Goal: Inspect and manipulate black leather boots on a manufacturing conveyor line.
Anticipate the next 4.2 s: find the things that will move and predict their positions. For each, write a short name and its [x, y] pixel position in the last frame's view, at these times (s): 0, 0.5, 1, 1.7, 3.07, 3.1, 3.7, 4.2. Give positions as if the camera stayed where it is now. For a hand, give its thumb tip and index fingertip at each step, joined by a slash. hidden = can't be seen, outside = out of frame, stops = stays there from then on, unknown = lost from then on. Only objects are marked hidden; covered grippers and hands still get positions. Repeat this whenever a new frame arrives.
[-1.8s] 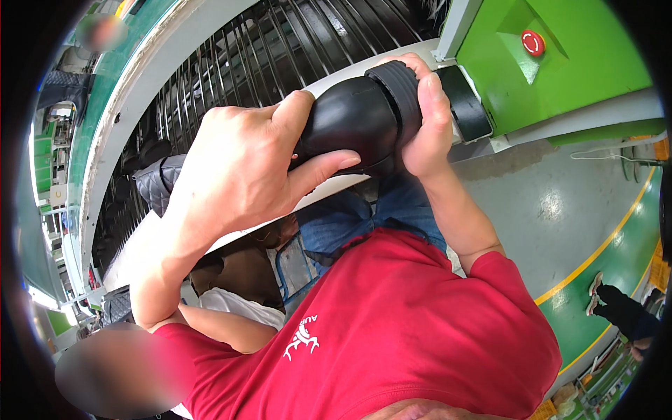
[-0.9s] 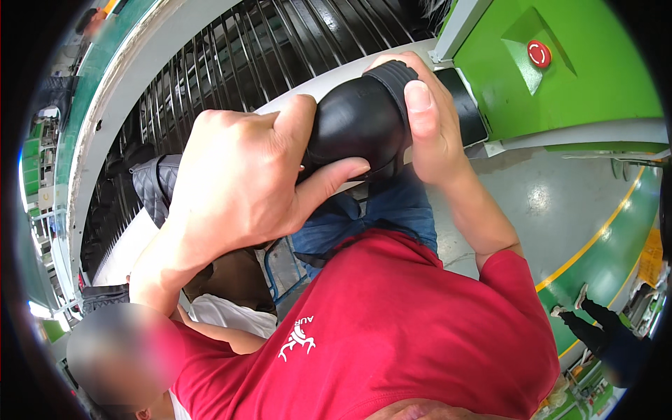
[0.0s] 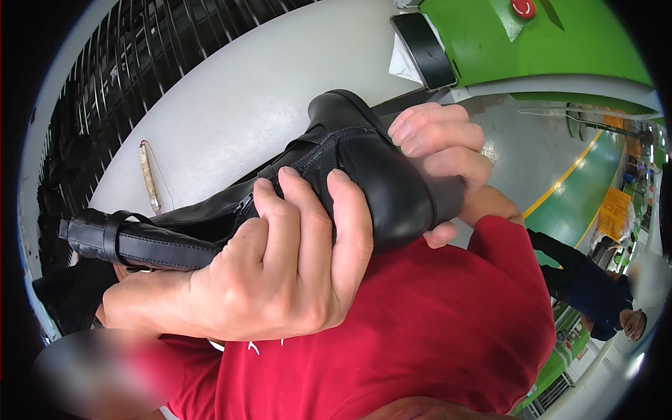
black quilted leather boot with buckles: [289, 178] [372, 125] [445, 18] [244, 29] [311, 74] [311, 74] [315, 67] [315, 62]
left hand: [360, 246]/[317, 176] [364, 179]/[330, 88] [465, 40]/outside [451, 48]/[390, 19] [302, 122]/[302, 83] [310, 124]/[303, 84] [356, 121]/[314, 75] [349, 124]/[313, 78]
right hand: [436, 252]/[424, 160] [453, 135]/[432, 73] [505, 9]/outside [484, 16]/outside [378, 93]/[364, 78] [376, 95]/[364, 82] [368, 97]/[371, 92] [383, 91]/[365, 43]

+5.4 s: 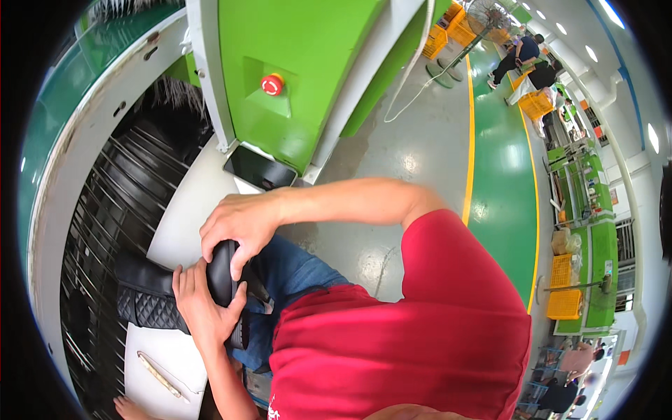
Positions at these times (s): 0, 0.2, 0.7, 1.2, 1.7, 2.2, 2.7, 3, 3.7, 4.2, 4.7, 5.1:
black quilted leather boot with buckles: [178, 294] [179, 289] [180, 298] [171, 234] [196, 250] [195, 253] [198, 261] [196, 265] [200, 254] [206, 248] [206, 241] [205, 239]
left hand: [239, 285]/[206, 259] [242, 285]/[210, 258] [168, 386]/[122, 334] [217, 325]/[171, 322] [228, 300]/[177, 300] [214, 294]/[178, 295] [221, 285]/[190, 270] [220, 285]/[191, 267] [217, 273]/[198, 267] [234, 291]/[214, 284] [233, 320]/[199, 312] [236, 316]/[199, 310]
right hand: [241, 276]/[214, 257] [244, 282]/[209, 251] [211, 272]/[179, 290] [203, 264]/[182, 233] [200, 234]/[192, 218] [228, 274]/[206, 258] [229, 264]/[213, 262] [214, 270]/[204, 268] [230, 262]/[210, 247] [206, 224]/[201, 212] [217, 226]/[211, 197] [219, 218]/[209, 192]

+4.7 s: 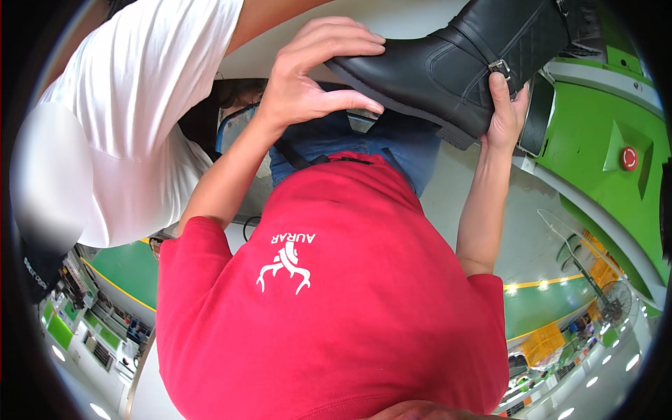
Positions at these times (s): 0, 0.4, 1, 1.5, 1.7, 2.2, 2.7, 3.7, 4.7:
black quilted leather boot with buckles: [478, 58] [483, 56] [485, 58] [520, 96] [525, 104] [540, 129] [542, 140] [483, 129] [526, 9]
left hand: [372, 100]/[377, 50] [378, 104]/[381, 50] [375, 103]/[363, 34] [369, 140]/[395, 44] [378, 145]/[405, 49] [355, 136]/[400, 18] [352, 210]/[425, 101] outside outside
right hand: [492, 71]/[503, 54] [500, 73]/[508, 52] [509, 86]/[516, 65] [539, 139]/[513, 89] [545, 148]/[527, 100] [552, 171]/[546, 118] unknown

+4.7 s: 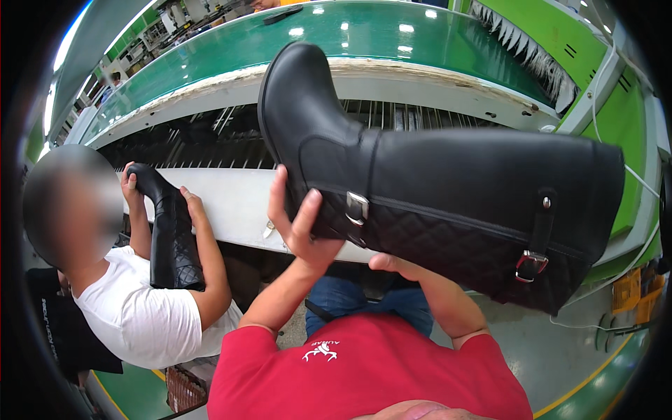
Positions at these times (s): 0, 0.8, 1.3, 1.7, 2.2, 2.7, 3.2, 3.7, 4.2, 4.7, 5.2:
black quilted leather boot with buckles: [420, 194] [284, 30] [226, 26] [268, 53] [264, 50] stops
left hand: [346, 202]/[312, 191] [281, 24]/[257, 9] [250, 39]/[230, 52] [264, 42]/[247, 35] [385, 210]/[386, 197] [384, 209]/[384, 203] [381, 211]/[383, 204] [383, 210]/[384, 203] [382, 212]/[383, 204] [379, 210]/[382, 204] [387, 197]/[387, 194]
right hand: [364, 270]/[366, 215] [398, 243]/[402, 226] [395, 240]/[396, 229] [490, 85]/[493, 79] [538, 86]/[554, 86] [518, 43]/[528, 49] [343, 85]/[353, 60] [501, 68]/[511, 70] [497, 75]/[506, 73] [491, 72]/[507, 80] [442, 128]/[443, 124]

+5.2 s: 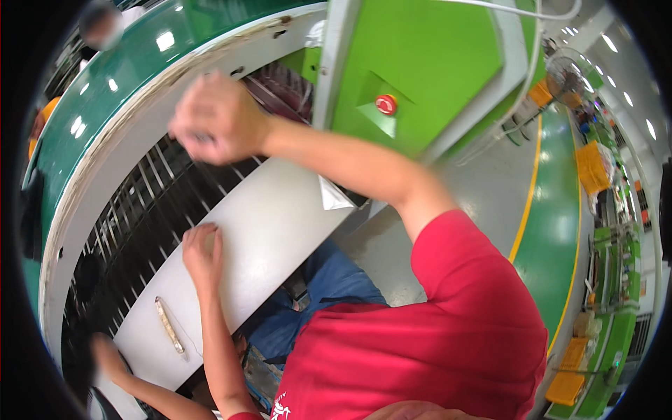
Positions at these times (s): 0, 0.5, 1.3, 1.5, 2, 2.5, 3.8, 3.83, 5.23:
black tall leather boot: hidden hidden hidden hidden [214, 150] [152, 244] [196, 314] [196, 321] [171, 307]
left hand: [215, 231]/[213, 228] [234, 192]/[232, 190] [242, 189]/[238, 190] [242, 188]/[238, 190] [233, 185]/[195, 170] [138, 252]/[112, 258] [201, 304]/[182, 282] [201, 317]/[181, 288] [209, 310]/[187, 304]
right hand: [187, 135]/[183, 132] [253, 93]/[249, 77] [264, 81]/[261, 69] [264, 82]/[259, 69] [229, 141]/[204, 144] [173, 276]/[156, 297] [240, 330]/[202, 268] [242, 335]/[198, 266] [230, 274]/[232, 275]

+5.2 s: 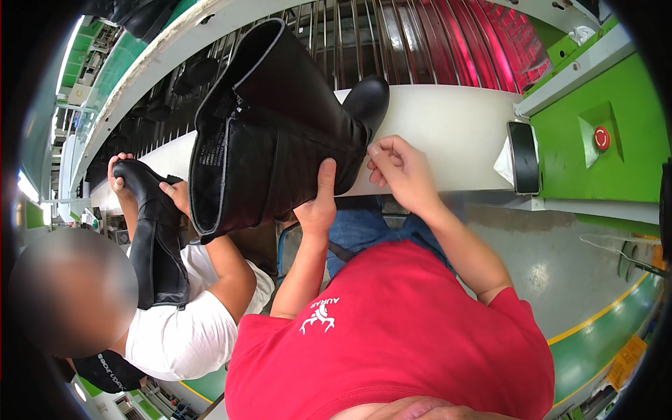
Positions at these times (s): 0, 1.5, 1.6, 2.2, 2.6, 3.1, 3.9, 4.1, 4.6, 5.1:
black tall leather boot: [289, 136] [300, 89] [297, 84] [351, 60] [343, 106] [322, 112] [293, 126] [290, 130] [283, 136] [277, 156]
left hand: [326, 164]/[306, 145] [314, 169]/[303, 157] [311, 167]/[298, 158] [284, 135]/[278, 124] [331, 175]/[255, 137] [351, 157]/[345, 146] [348, 155]/[342, 144] [347, 156]/[339, 147] [348, 154]/[333, 141] [332, 145]/[325, 136]
right hand: [371, 148]/[370, 152] [363, 122]/[367, 132] [363, 121]/[366, 131] [381, 134]/[382, 143] [377, 133]/[375, 143] [372, 144]/[371, 150] [352, 139]/[349, 146] [355, 142]/[354, 148] [351, 141]/[350, 145] [338, 134]/[338, 140]

